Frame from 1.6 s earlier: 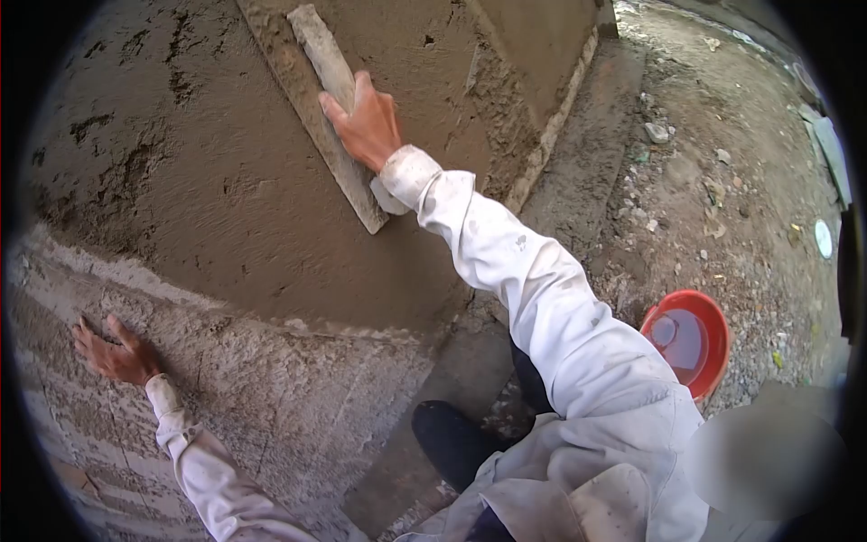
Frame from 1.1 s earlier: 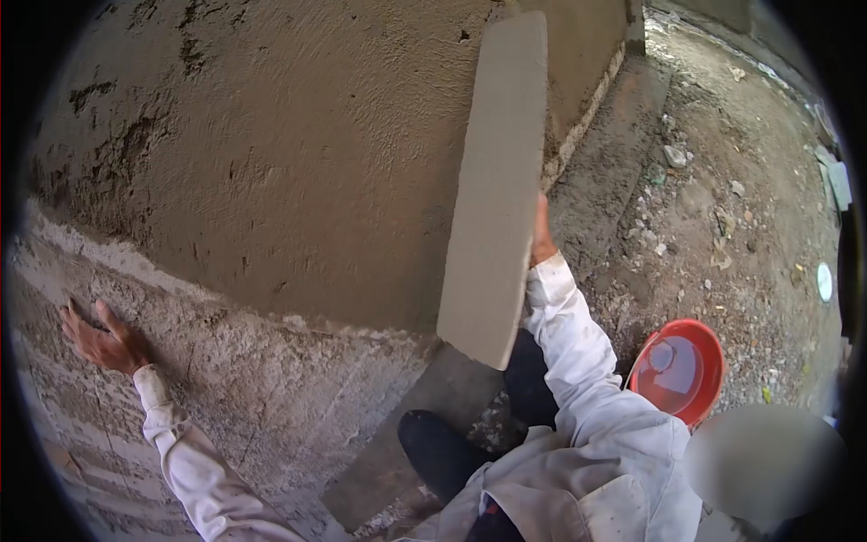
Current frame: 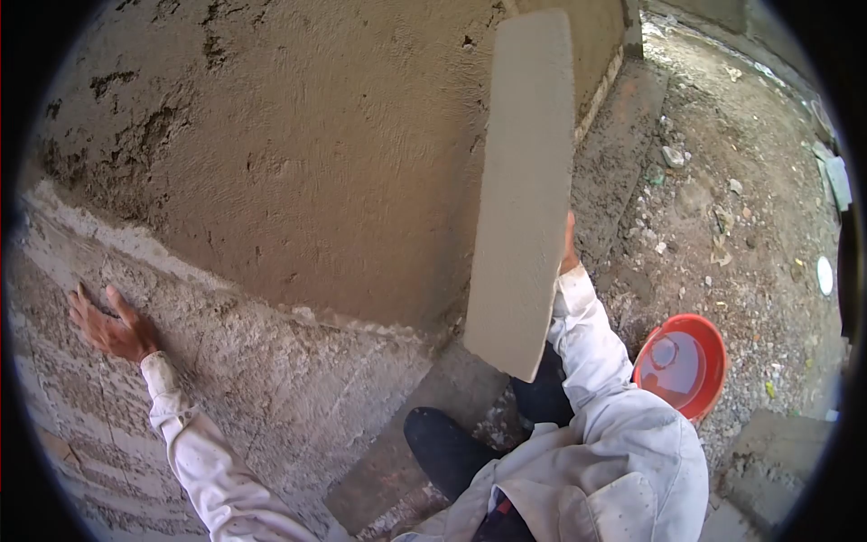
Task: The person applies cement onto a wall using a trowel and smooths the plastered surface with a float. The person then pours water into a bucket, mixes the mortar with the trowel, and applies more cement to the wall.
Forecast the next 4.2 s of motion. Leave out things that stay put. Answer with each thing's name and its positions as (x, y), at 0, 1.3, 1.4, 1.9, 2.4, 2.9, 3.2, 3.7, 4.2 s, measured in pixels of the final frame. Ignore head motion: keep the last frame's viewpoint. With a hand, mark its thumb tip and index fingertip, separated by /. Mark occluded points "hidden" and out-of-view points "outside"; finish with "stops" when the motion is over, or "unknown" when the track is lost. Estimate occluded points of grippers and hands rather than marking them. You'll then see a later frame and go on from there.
long wooden plastering float: (524, 190) (305, 89) (351, 94) (353, 164) (268, 64) (472, 123) (481, 177) (475, 258) (353, 242)
right hand: (556, 194)/(524, 187) (299, 66)/(331, 59) (341, 74)/(365, 77) (346, 170)/(367, 161) (267, 53)/(306, 41) (474, 103)/(480, 116) (486, 159)/(487, 168) (477, 249)/(475, 258) (362, 289)/(377, 278)

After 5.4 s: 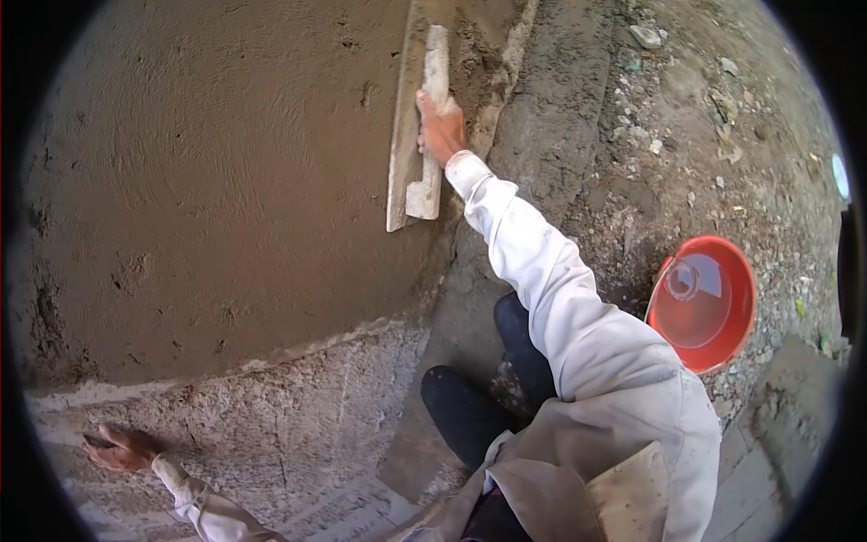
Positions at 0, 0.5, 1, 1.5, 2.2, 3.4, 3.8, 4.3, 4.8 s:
long wooden plastering float: (424, 108) (436, 109) (450, 154) (421, 180) (372, 305) (406, 299) (203, 252) (415, 227) (383, 119)
right hand: (420, 96)/(426, 107) (444, 80)/(445, 95) (459, 126)/(451, 145) (419, 161)/(425, 171) (364, 308)/(368, 308) (403, 300)/(405, 296) (222, 273)/(245, 244) (410, 224)/(417, 226) (380, 91)/(394, 101)

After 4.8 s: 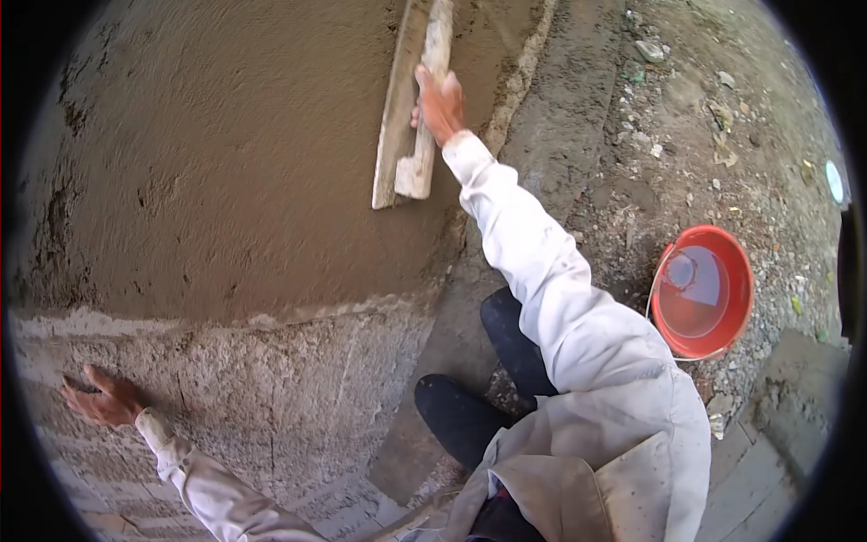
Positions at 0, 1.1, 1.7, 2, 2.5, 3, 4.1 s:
long wooden plastering float: (417, 95) (386, 249) (299, 112) (387, 177) (523, 265) (435, 393) (422, 412)
left hand: (86, 361)/(61, 379) (83, 370)/(59, 383) (84, 365)/(65, 375) (99, 373)/(78, 382) (373, 460)/(359, 455) (458, 503)/(444, 503) (466, 518)/(458, 524)
right hand: (418, 69)/(427, 82) (390, 249)/(388, 250) (293, 77)/(309, 83) (388, 170)/(392, 174) (528, 299)/(539, 272) (464, 382)/(437, 373) (483, 477)/(474, 474)

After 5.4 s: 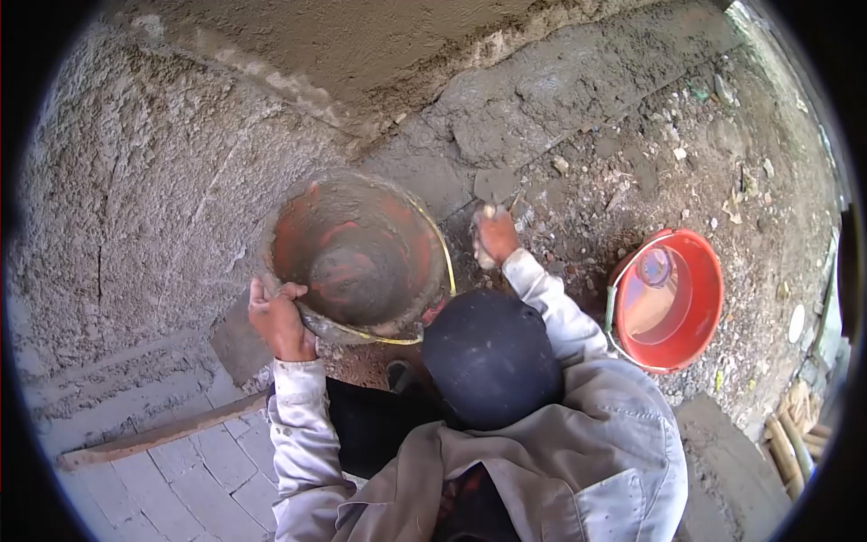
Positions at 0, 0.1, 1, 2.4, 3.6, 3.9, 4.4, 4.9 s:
cement-coated mortar bucket with yellow handle: (359, 257) (361, 258) (369, 239) (356, 235) (360, 240) (374, 248) (394, 239) (395, 242)
metal trowel with wooden handle: (493, 206) (496, 209) (499, 178) (410, 200) (440, 165) (415, 225) (427, 223) (427, 223)
clear plastic scoop cup with red label: (654, 267) (654, 267) (654, 267) (654, 267) (654, 267) (654, 267) (654, 267) (658, 295)
left hand: (297, 289)/(264, 264) (303, 289)/(271, 264) (318, 271)/(297, 250) (324, 252)/(303, 233) (324, 254)/(306, 239) (338, 263)/(315, 243) (341, 257)/(313, 233) (343, 257)/(317, 237)
right hand: (474, 214)/(480, 218) (481, 221)/(487, 223) (480, 199)/(481, 198) (427, 232)/(424, 197) (458, 195)/(454, 167) (423, 245)/(427, 239) (684, 263)/(686, 261) (669, 295)/(671, 292)

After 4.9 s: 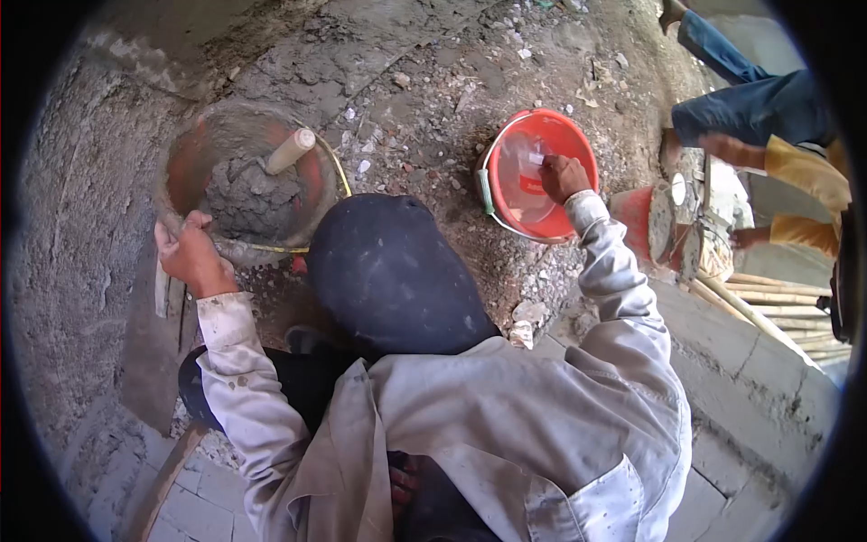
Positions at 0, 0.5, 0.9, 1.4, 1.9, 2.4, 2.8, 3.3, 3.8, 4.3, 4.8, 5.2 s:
cement-coated mortar bucket with yellow handle: (249, 183) (227, 201) (216, 216) (217, 218) (216, 243) (203, 254) (204, 262) (223, 215) (211, 226) (206, 200) (236, 167) (245, 165)
metal trowel with wooden handle: (276, 163) (276, 163) (276, 163) (276, 163) (272, 178) (245, 205) (284, 225) (293, 168) (283, 204) (262, 165) (293, 147) (310, 165)
clear plastic scoop cup with red label: (531, 171) (570, 161) (346, 127) (511, 140) hidden hidden hidden hidden hidden hidden hidden (544, 159)
left hand: (201, 215)/(171, 208) (196, 224)/(169, 212) (184, 238)/(167, 225) (192, 235)/(172, 225) (217, 258)/(183, 237) (195, 271)/(165, 256) (199, 269)/(167, 252) (212, 233)/(181, 206) (199, 250)/(166, 229) (201, 238)/(173, 218) (223, 209)/(195, 180) (218, 206)/(187, 185)
right hand: (542, 168)/(543, 165) (591, 174)/(591, 165) (338, 169)/(313, 122) (505, 142)/(507, 120) (290, 200)/(288, 177) (273, 220)/(265, 205) (308, 250)/(305, 244) (311, 191)/(299, 167) (300, 226)/(297, 222) (291, 188)/(296, 182) (310, 174)/(313, 165) (319, 184)/(321, 175)

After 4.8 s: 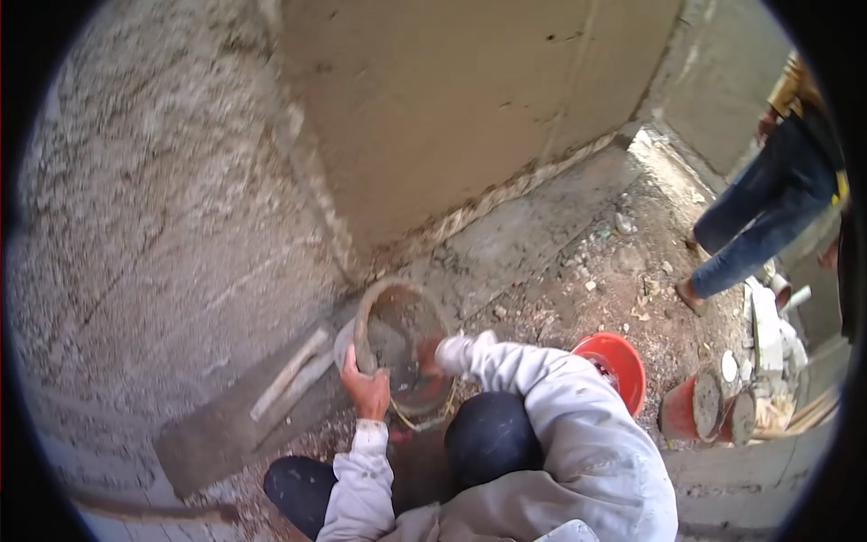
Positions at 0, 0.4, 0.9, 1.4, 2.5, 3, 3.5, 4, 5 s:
cement-coated mortar bucket with yellow handle: (398, 347) (400, 347) (400, 344) (399, 357) (384, 349) (378, 355) (373, 358) (380, 361) (381, 361)
metal trowel with wooden handle: (415, 347) (432, 364) (411, 358) (422, 351) (421, 342) (421, 342) (421, 342) (421, 342) (422, 369)
clear plastic scoop cup with red label: hidden (602, 372) (602, 372) (602, 372) (597, 375) (556, 339) (532, 342) hidden hidden
left hand: (381, 368)/(367, 342) (372, 366)/(355, 342) (368, 356)/(360, 332) (369, 367)/(357, 340) (345, 367)/(333, 347) (352, 366)/(333, 349) (349, 369)/(333, 347) (364, 375)/(345, 353) (361, 381)/(342, 354)
right hand: (426, 371)/(428, 364) (436, 378)/(439, 373) (415, 369)/(427, 374) (427, 372)/(428, 371) (610, 378)/(608, 384) (579, 341)/(576, 339) (564, 348)/(564, 345) (499, 361)/(501, 352) (423, 383)/(429, 382)

